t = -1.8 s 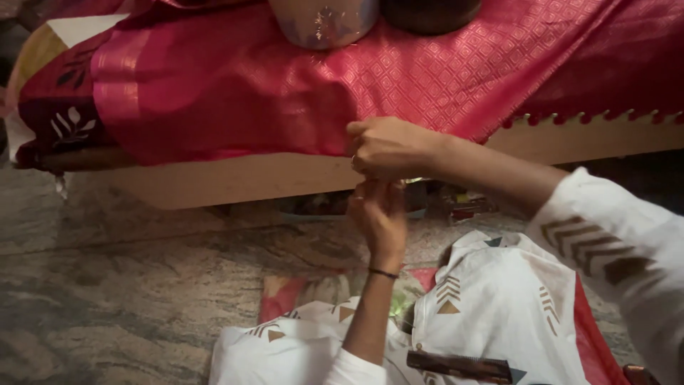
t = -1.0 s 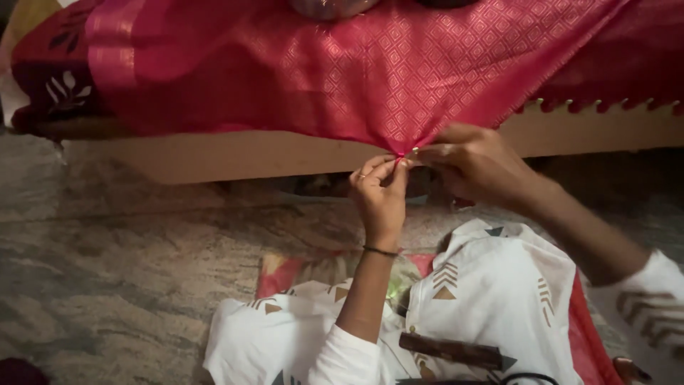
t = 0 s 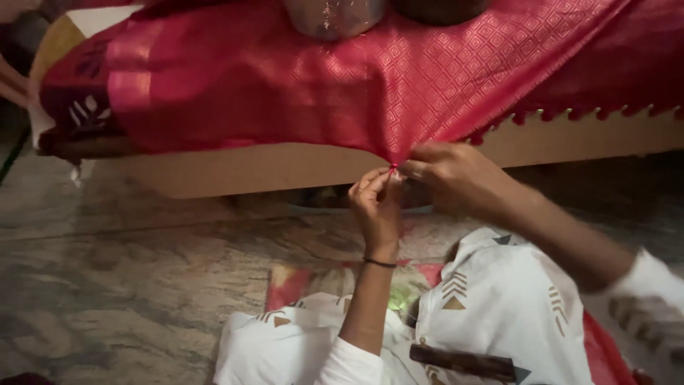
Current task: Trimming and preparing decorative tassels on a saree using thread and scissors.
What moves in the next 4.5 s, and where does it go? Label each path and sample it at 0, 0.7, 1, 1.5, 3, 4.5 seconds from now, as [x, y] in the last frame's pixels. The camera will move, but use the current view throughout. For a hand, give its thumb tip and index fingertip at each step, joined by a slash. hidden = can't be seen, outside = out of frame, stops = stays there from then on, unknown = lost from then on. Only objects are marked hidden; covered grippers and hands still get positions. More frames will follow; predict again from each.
pink thread bundle: [393, 171] [394, 174] [397, 192] [400, 202] [405, 209] [403, 196]
left hand: [396, 175]/[397, 172] [395, 177]/[402, 177] [406, 176]/[397, 169] [399, 169]/[396, 173] [401, 165]/[406, 163] [400, 163]/[400, 159]
right hand: [419, 181]/[400, 168] [407, 185]/[402, 172] [409, 184]/[397, 165] [423, 154]/[427, 153] [416, 161]/[415, 160] [412, 167]/[413, 150]

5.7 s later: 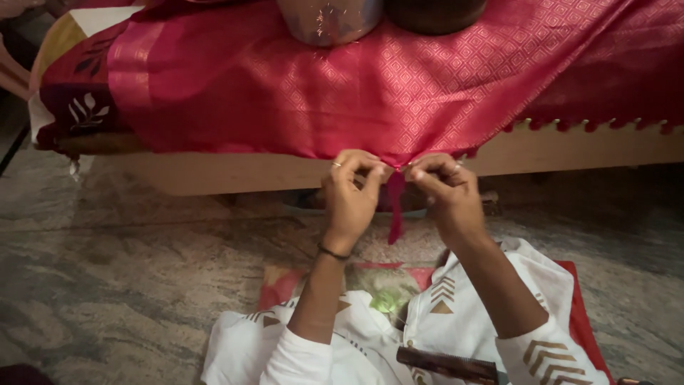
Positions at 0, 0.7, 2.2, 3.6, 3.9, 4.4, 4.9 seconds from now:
pink thread bundle: [395, 207] [403, 208] [392, 189] [396, 200] [396, 196] [391, 238] [397, 219]
black-handled scissors: hidden hidden [493, 286] [480, 255] [508, 231] [518, 215] [492, 197]
left hand: [387, 169]/[384, 167] [403, 166]/[402, 181] [385, 166]/[384, 163] [370, 172]/[369, 166] [396, 170]/[402, 173] [394, 188]/[404, 188] [395, 191]/[401, 199]
right hand: [413, 175]/[413, 172] [421, 161]/[420, 162] [509, 323]/[526, 330] [500, 287]/[511, 299] [531, 274]/[539, 280] [548, 269]/[555, 222] [520, 244]/[519, 193]

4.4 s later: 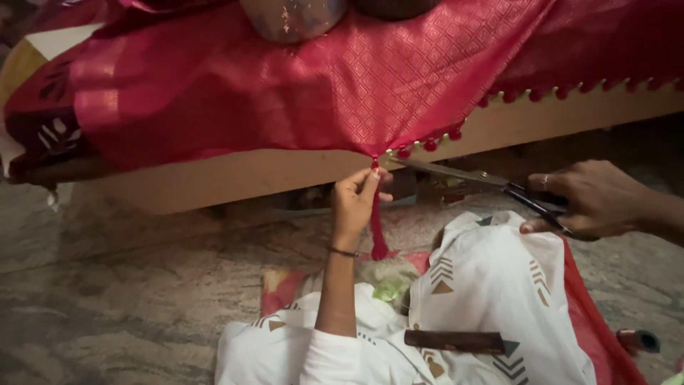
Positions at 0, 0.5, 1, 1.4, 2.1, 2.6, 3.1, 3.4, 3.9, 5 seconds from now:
pink thread bundle: [376, 219] [378, 199] [380, 212] [370, 206] [387, 235] [476, 272] stops
black-handled scissors: [497, 183] [470, 169] [471, 169] [504, 233] hidden hidden hidden hidden hidden [501, 361]
left hand: [374, 171]/[385, 170] [376, 174]/[384, 181] [376, 172]/[384, 176] [363, 180]/[374, 182] [361, 190]/[371, 187] [356, 197]/[351, 193] [367, 166]/[372, 163] [368, 173]/[368, 172] [379, 160]/[382, 156] [379, 150]/[381, 148]
right hand: [529, 231]/[533, 186] [499, 210]/[496, 161] [519, 206]/[501, 173] [506, 269]/[521, 251] [423, 275]/[419, 279] [528, 344]/[525, 323] [429, 203]/[425, 188] [398, 162]/[390, 159] [508, 103]/[472, 114] [552, 91]/[540, 79]

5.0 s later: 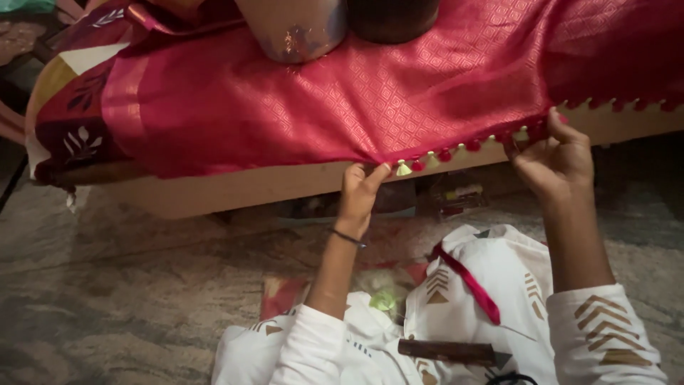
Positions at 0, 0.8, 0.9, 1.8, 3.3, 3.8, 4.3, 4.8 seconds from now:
black-handled scissors: [508, 379] outside outside [516, 173] [517, 172] [518, 175] [513, 175] [518, 299]
left hand: [386, 164]/[388, 162] [407, 155]/[407, 157] [408, 153]/[409, 156] [402, 162]/[404, 158] [399, 164]/[403, 165] [400, 165]/[403, 165] [398, 166]/[402, 166] [394, 165]/[397, 166]
right hand: [556, 109]/[544, 98] outside outside [563, 202]/[552, 167] [565, 199]/[572, 168] [561, 198]/[567, 177] [555, 199]/[556, 176] [530, 329]/[524, 308]

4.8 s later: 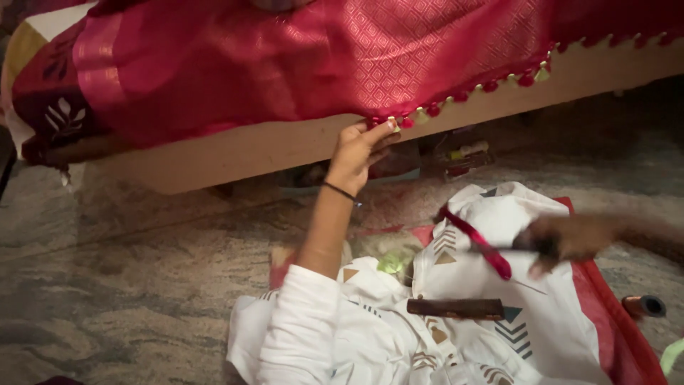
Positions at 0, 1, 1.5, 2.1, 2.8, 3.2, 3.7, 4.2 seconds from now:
red silk saree with tassels: [342, 56] [349, 57] [323, 85] stops
pink thread bundle: [477, 241] [477, 241] [462, 197] [341, 308] stops
black-handled scissors: [518, 249] [482, 335] stops
light green thread bundle: hidden hidden hidden hidden outside [676, 347] [579, 282] [504, 221]
left hand: [390, 125]/[393, 126] [397, 130]/[401, 124] [365, 163]/[365, 155] [355, 199]/[358, 190] [359, 235]/[356, 228] [337, 242]/[321, 232] [577, 297]/[586, 241] [512, 254]/[508, 218]
right hand: [530, 280]/[524, 262] [539, 289]/[518, 281] [489, 236]/[472, 227] [452, 264]/[447, 260] [650, 376]/[666, 374] [641, 369]/[664, 373] [588, 277]/[580, 280] [543, 206]/[547, 209]

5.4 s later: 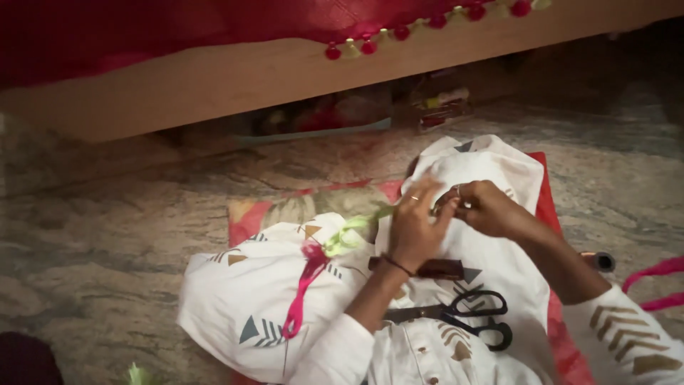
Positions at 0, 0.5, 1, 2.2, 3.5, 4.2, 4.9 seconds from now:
light green thread bundle: [369, 222] [371, 219] [358, 225] [351, 203] [337, 214] [339, 218] [341, 221]
thin metal needle: hidden hidden hidden [383, 182] [383, 205] [377, 212] [395, 213]
left hand: [454, 201]/[441, 186] [441, 226]/[439, 218] [413, 197]/[409, 193] [365, 193]/[369, 188] [351, 200]/[355, 197] [346, 204]/[353, 207] [361, 208]/[365, 206]
right hand: [450, 209]/[444, 202] [444, 221]/[441, 221] [452, 131]/[452, 134] [400, 185]/[390, 179] [380, 207]/[384, 213] [376, 216]/[374, 217] [390, 215]/[394, 222]

